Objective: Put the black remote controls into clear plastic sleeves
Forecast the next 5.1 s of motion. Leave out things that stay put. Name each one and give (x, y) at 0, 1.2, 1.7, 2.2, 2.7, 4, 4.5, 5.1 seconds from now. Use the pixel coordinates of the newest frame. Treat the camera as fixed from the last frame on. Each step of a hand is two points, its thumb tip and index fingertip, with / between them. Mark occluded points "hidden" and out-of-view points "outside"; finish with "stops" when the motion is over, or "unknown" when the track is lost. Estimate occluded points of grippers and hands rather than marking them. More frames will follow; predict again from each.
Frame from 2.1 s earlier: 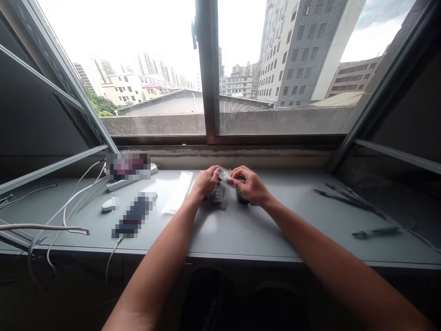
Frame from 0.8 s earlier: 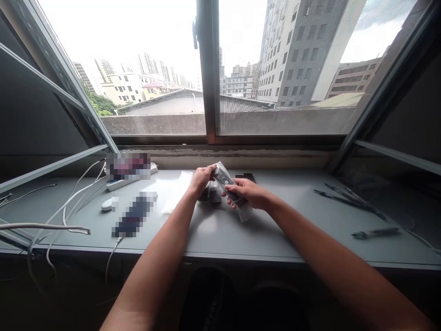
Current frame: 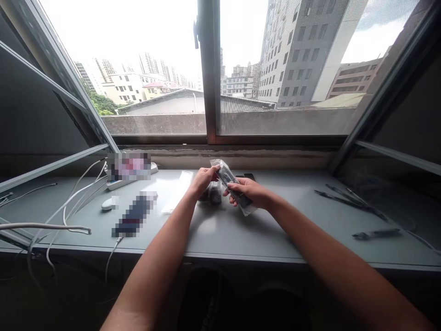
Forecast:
black remote control: (233, 187) (247, 168) (231, 188) (231, 187) (235, 179) (243, 174) stops
clear plastic sleeve: (232, 187) (199, 166) (208, 166) (208, 170) (180, 183) (177, 192) stops
left hand: (221, 165)/(220, 176) (185, 163)/(188, 162) (205, 160)/(208, 161) (206, 162)/(205, 163) (183, 171)/(182, 167) (218, 171)/(219, 174) stops
right hand: (226, 184)/(227, 186) (242, 165)/(240, 166) (227, 187)/(224, 190) (227, 187)/(225, 190) (231, 176)/(229, 179) (242, 168)/(237, 170) (241, 171)/(236, 172) (240, 167)/(235, 171)

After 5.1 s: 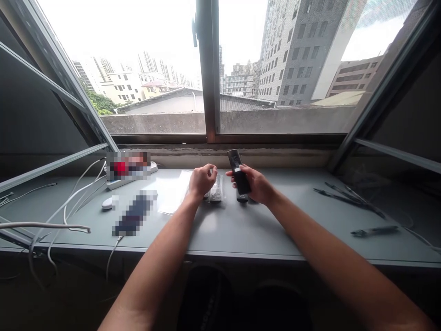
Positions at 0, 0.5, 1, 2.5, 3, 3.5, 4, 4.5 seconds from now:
black remote control: (238, 172) (237, 171) (231, 173) (228, 188) stops
black remote control: (216, 189) (216, 189) (216, 189) (216, 189) (215, 189) (217, 178) (222, 177) (223, 183)
clear plastic sleeve: (216, 192) (216, 192) (216, 192) (216, 192) (215, 190) (217, 177) (223, 183) (226, 188)
left hand: (215, 168)/(217, 171) (215, 169)/(216, 172) (214, 170)/(214, 172) (215, 178)/(215, 177) (214, 177)/(215, 177) (216, 168)/(211, 166) (220, 168)/(216, 165) (213, 161)/(212, 168)
right hand: (239, 165)/(234, 169) (238, 172)/(239, 166) (233, 174)/(231, 165) (224, 191)/(224, 186) (222, 202)/(220, 200) (227, 184)/(226, 183) (226, 177)/(226, 171) (222, 187)/(224, 188)

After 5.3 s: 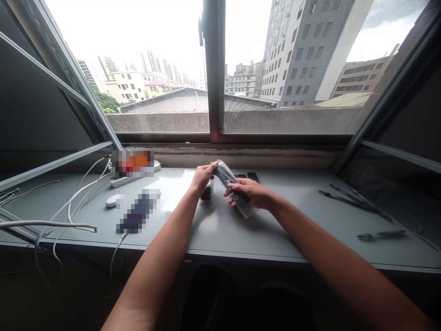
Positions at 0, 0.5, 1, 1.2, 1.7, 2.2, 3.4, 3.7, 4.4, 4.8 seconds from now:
black remote control: (232, 185) (234, 186) (236, 188) (236, 187) (243, 185) (246, 180) (238, 195) (238, 195) (244, 176) (247, 174)
clear plastic sleeve: (234, 188) (233, 186) (229, 179) (223, 174) (203, 166) (213, 172) (214, 170) (210, 174) (187, 179) (178, 191)
left hand: (219, 161)/(218, 172) (221, 163)/(220, 173) (221, 163)/(220, 172) (216, 160)/(215, 170) (188, 159)/(189, 164) (204, 160)/(204, 162) (207, 164)/(207, 157) (209, 168)/(201, 158) (187, 180)/(185, 171) (206, 169)/(207, 163)
right hand: (228, 185)/(227, 187) (228, 186)/(227, 186) (228, 186)/(226, 186) (228, 186)/(227, 187) (234, 179)/(235, 183) (237, 175)/(232, 175) (229, 196)/(221, 196) (229, 191)/(221, 194) (244, 168)/(236, 171) (248, 167)/(238, 167)

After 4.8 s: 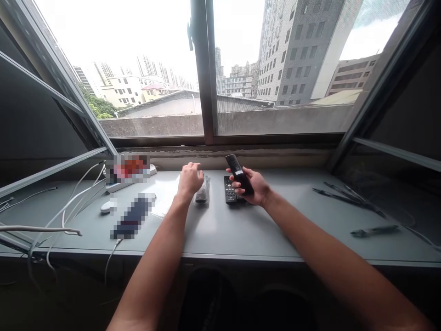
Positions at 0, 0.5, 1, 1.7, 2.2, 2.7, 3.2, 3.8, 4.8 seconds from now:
black remote control: (240, 175) (233, 171) (228, 175) (221, 193) stops
black remote control: (202, 190) (202, 190) (202, 190) (203, 188) (206, 184) (220, 179) (221, 181) (221, 187) (224, 187)
clear plastic sleeve: (202, 192) (202, 192) (202, 192) (203, 191) (205, 191) (225, 185) (226, 186) (226, 192) (221, 185)
left hand: (201, 171)/(202, 165) (206, 176)/(209, 173) (210, 180)/(212, 177) (209, 178)/(206, 167) (205, 165)/(205, 159) (205, 167)/(207, 155) (210, 161)/(221, 166) (210, 167)/(221, 169) (209, 165)/(218, 166)
right hand: (241, 168)/(231, 168) (232, 174)/(234, 170) (229, 173)/(229, 165) (218, 193)/(216, 189) (221, 185)/(218, 185) (226, 174)/(222, 184) (223, 182)/(223, 184) (219, 189)/(221, 193) (220, 187)/(222, 190)

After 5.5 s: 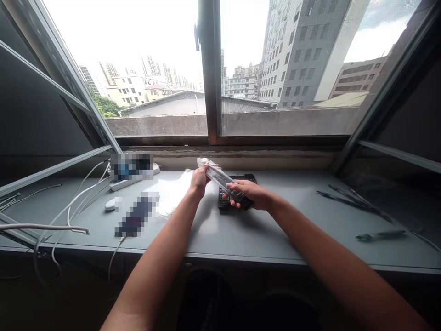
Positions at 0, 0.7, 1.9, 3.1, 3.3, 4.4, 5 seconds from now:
black remote control: (233, 188) (245, 175) (232, 187) (242, 175) (245, 173) (253, 170) (265, 189)
clear plastic sleeve: (218, 176) (205, 176) (204, 173) (177, 193) stops
left hand: (209, 163)/(215, 164) (193, 164)/(196, 161) (207, 173)/(202, 162) (219, 172)/(222, 172) (219, 173)/(221, 173) (220, 175)/(222, 177) (224, 177)/(227, 179)
right hand: (225, 185)/(225, 188) (241, 167)/(236, 170) (227, 183)/(224, 185) (245, 168)/(238, 169) (243, 168)/(238, 169) (251, 163)/(249, 163) (256, 177)/(261, 175)

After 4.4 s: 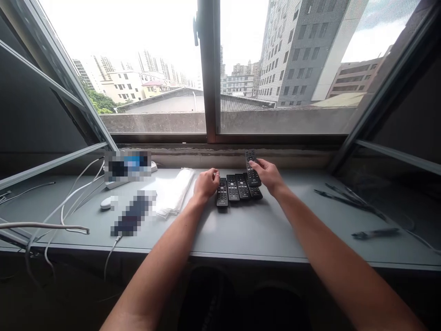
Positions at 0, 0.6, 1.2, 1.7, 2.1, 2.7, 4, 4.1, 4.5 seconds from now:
black remote control: (252, 168) (263, 187) (257, 188) (256, 188) (260, 188) (259, 172) (238, 170) stops
left hand: (219, 173)/(221, 175) (222, 176)/(225, 177) (232, 183)/(232, 183) (230, 181)/(231, 183) (228, 183)/(231, 181) (230, 178)/(234, 178) (215, 173)/(215, 174) (208, 176)/(201, 175) (204, 174)/(197, 175)
right hand: (250, 161)/(247, 162) (255, 176)/(260, 173) (239, 183)/(241, 178) (240, 182)/(242, 177) (251, 182)/(255, 175) (258, 160)/(253, 167) (236, 176)/(238, 169) stops

